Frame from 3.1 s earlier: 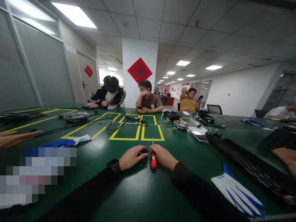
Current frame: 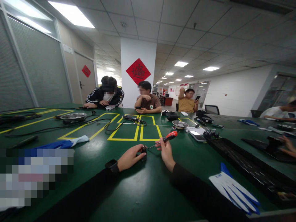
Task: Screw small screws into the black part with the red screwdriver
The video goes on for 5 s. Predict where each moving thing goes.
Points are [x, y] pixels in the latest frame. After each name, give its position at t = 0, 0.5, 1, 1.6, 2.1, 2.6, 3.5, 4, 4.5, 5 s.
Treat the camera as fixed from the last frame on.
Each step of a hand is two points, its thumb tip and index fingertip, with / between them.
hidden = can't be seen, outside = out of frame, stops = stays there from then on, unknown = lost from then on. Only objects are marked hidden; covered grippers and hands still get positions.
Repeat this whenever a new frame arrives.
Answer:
red and black screwdriver: [166, 138] [166, 137] [166, 137] [168, 146] [165, 149] [163, 142] [164, 139] [164, 136] [165, 141] [165, 140]
right hand: [162, 139]/[160, 139] [161, 139]/[159, 139] [162, 139]/[160, 139] [160, 148]/[158, 146] [157, 151]/[155, 148] [155, 147]/[154, 143] [156, 142]/[158, 140] [158, 143]/[158, 137] [158, 145]/[159, 136] [159, 145]/[159, 138]

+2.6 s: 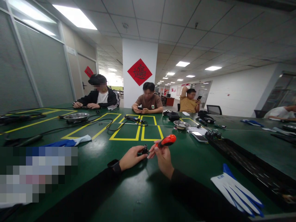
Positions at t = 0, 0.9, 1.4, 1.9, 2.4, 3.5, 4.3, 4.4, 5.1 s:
red and black screwdriver: [165, 142] [166, 139] [165, 136] [166, 141] [166, 141] [168, 140] [168, 140] [168, 140] [166, 142]
right hand: [156, 147]/[156, 143] [158, 142]/[159, 140] [159, 143]/[160, 137] [160, 145]/[161, 136] [161, 145]/[161, 138] [162, 144]/[162, 139] [162, 144]/[162, 140] [162, 144]/[161, 140] [160, 146]/[160, 142]

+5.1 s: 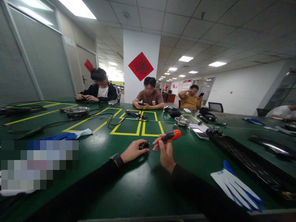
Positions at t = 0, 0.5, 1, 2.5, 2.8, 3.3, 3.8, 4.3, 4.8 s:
right hand: [161, 141]/[161, 137] [160, 143]/[159, 138] [158, 139]/[160, 135] [161, 138]/[163, 136] [165, 137]/[165, 130] [164, 137]/[164, 132] [162, 137]/[164, 134] [160, 137]/[162, 137] [161, 138]/[162, 134]

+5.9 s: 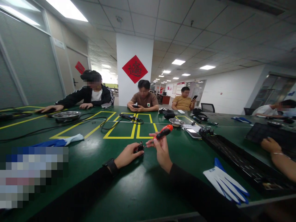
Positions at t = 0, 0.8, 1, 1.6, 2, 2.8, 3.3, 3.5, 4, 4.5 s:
red and black screwdriver: [162, 133] [162, 136] [160, 132] [160, 138] [159, 141] [161, 141] [160, 141] [160, 140] [161, 135] [161, 136]
right hand: [156, 140]/[157, 134] [156, 141]/[156, 135] [154, 140]/[154, 135] [151, 143]/[150, 140] [151, 145]/[147, 146] [152, 144]/[150, 144] [151, 144]/[149, 144] [151, 144]/[150, 143] [151, 141]/[155, 137] [152, 142]/[155, 138]

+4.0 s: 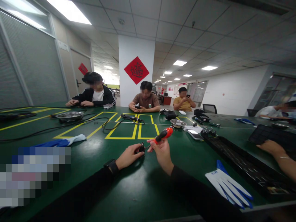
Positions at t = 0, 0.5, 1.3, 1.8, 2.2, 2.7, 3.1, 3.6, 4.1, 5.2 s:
red and black screwdriver: [162, 136] [162, 137] [161, 136] [160, 136] [159, 133] [162, 136] [162, 135] [163, 137] [160, 135] [163, 143]

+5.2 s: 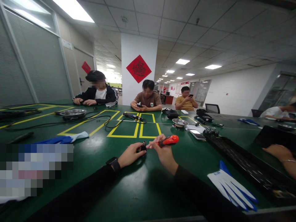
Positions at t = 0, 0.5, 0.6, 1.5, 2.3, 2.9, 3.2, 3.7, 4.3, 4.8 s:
red and black screwdriver: [166, 142] [162, 137] [165, 140] [167, 136] [166, 140] [166, 139] [165, 140] [165, 140] [168, 135] [166, 139]
right hand: [153, 142]/[158, 142] [155, 143]/[155, 137] [154, 143]/[155, 140] [160, 139]/[159, 135] [157, 144]/[156, 141] [157, 144]/[157, 140] [155, 144]/[157, 141] [153, 142]/[156, 141] [159, 137]/[160, 137] [156, 142]/[159, 138]

